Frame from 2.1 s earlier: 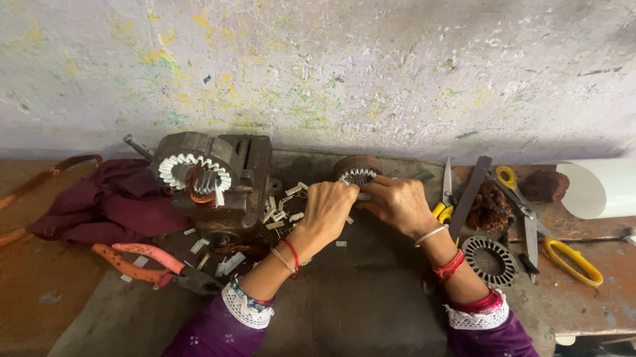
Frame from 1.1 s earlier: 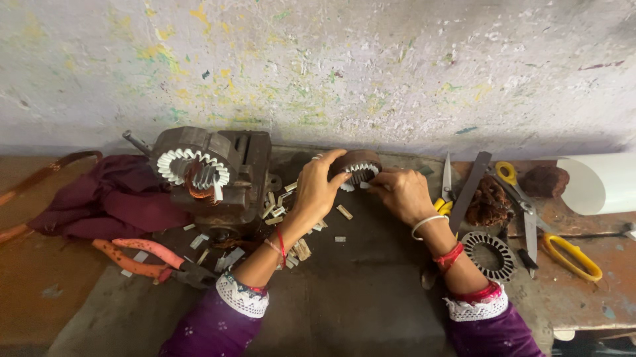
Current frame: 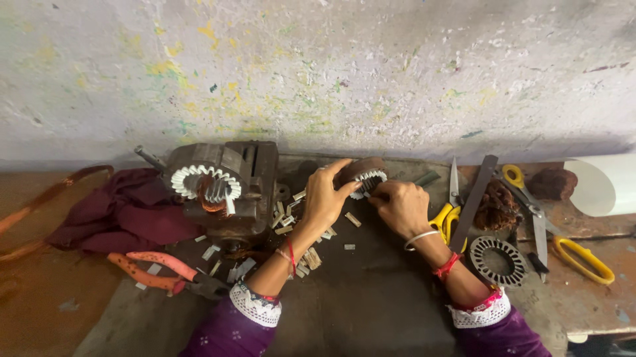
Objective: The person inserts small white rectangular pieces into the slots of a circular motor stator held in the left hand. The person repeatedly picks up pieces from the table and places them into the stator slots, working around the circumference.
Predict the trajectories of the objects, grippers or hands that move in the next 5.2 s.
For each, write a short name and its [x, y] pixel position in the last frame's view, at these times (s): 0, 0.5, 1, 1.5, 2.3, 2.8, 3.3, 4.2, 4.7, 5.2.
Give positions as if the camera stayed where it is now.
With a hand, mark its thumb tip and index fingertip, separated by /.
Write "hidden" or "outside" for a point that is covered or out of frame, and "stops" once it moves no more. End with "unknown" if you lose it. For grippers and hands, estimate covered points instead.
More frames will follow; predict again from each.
left hand: [360, 183]/[348, 160] [361, 189]/[355, 168] stops
right hand: [371, 200]/[375, 195] [369, 200]/[374, 197] [369, 198]/[372, 197] [367, 196]/[372, 192] [367, 211]/[372, 195] [365, 202]/[372, 194] [359, 211]/[376, 203] [366, 202]/[373, 203] [364, 211]/[372, 201] [365, 206]/[373, 201]

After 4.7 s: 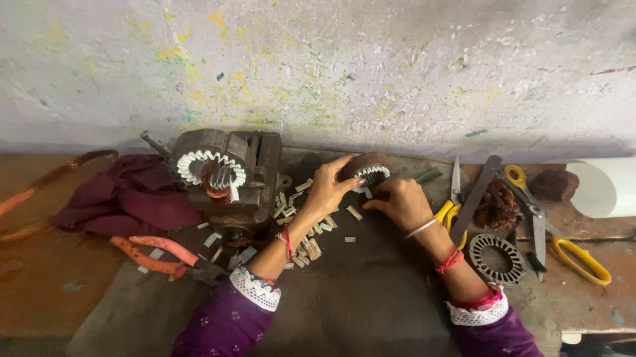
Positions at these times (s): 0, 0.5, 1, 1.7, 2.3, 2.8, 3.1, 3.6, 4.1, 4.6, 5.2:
left hand: [362, 182]/[359, 159] [361, 181]/[360, 158] [362, 181]/[359, 157] [362, 180]/[360, 156] [362, 180]/[360, 157] [363, 180]/[360, 157] [363, 182]/[359, 158] [364, 180]/[361, 158] [363, 181]/[360, 157] [363, 181]/[360, 159] [360, 166]/[342, 137]

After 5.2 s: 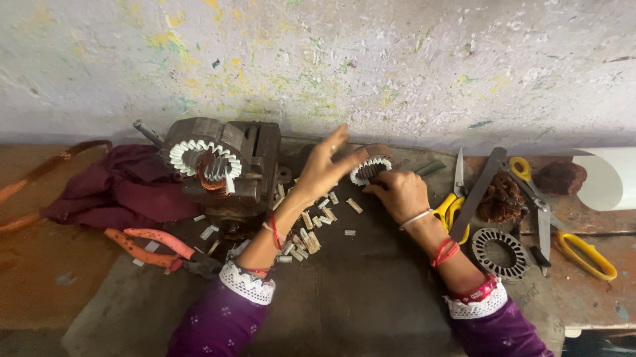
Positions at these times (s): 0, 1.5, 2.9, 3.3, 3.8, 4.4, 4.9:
small white insulation piece: hidden hidden hidden hidden hidden [330, 179] [325, 153]
left hand: [361, 157]/[342, 127] [457, 231]/[452, 179] [368, 165]/[367, 164] [320, 182]/[318, 176] [315, 162]/[315, 154] [327, 168]/[325, 161] [318, 149]/[316, 148]
right hand: [365, 187]/[375, 182] [342, 205]/[330, 188] [324, 193]/[313, 176] [330, 190]/[326, 188] [329, 194]/[336, 185] [329, 191]/[340, 144] [321, 206]/[325, 201]

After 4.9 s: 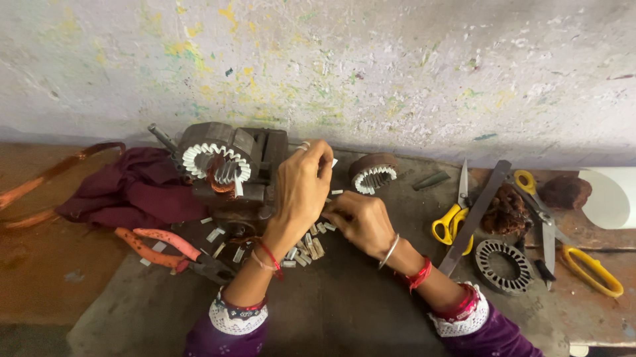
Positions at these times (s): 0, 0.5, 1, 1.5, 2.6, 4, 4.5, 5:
small white insulation piece: [334, 163] [342, 162] [358, 174] [368, 185] stops
left hand: [327, 159]/[326, 158] [333, 156]/[330, 155] [348, 165]/[342, 160] [358, 188]/[360, 176] [361, 188]/[358, 186] [361, 188]/[360, 182] [360, 190]/[361, 187] [360, 188]/[363, 189]
right hand: [328, 216]/[332, 211] [345, 196]/[348, 189] [358, 180]/[366, 150] [372, 186]/[373, 159] [375, 192]/[372, 177] [372, 192]/[368, 166] stops

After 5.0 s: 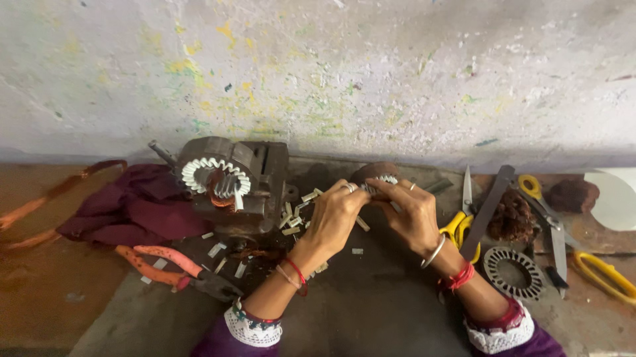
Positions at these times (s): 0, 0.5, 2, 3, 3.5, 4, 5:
small white insulation piece: [372, 193] [387, 185] [387, 210] [413, 189] [401, 192] [399, 194] [384, 200]
left hand: [364, 198]/[367, 199] [366, 199]/[369, 186] [377, 203]/[366, 165] [377, 205]/[360, 153] [369, 193]/[367, 166] [366, 188]/[360, 165] [370, 184]/[368, 167]
right hand: [378, 201]/[371, 177] [395, 188]/[395, 182] [395, 215]/[395, 206] [417, 194]/[421, 183] [405, 196]/[405, 176] [403, 198]/[403, 180] [389, 205]/[392, 195]

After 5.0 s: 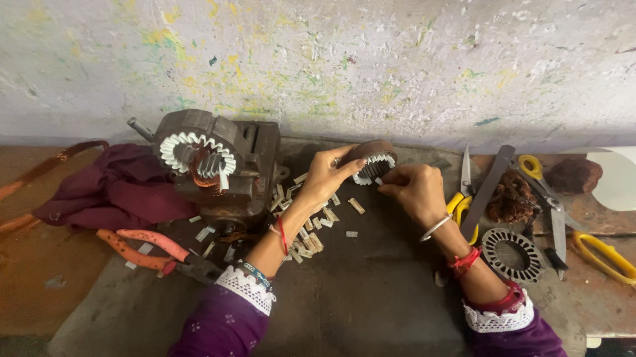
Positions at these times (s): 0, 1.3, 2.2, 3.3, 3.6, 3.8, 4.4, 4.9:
right hand: [383, 187]/[387, 177] [377, 181]/[381, 179] [372, 191]/[381, 185] [379, 190]/[391, 179] [377, 187]/[392, 177] [376, 186]/[392, 178] [374, 182]/[394, 174] [395, 172]/[412, 151]

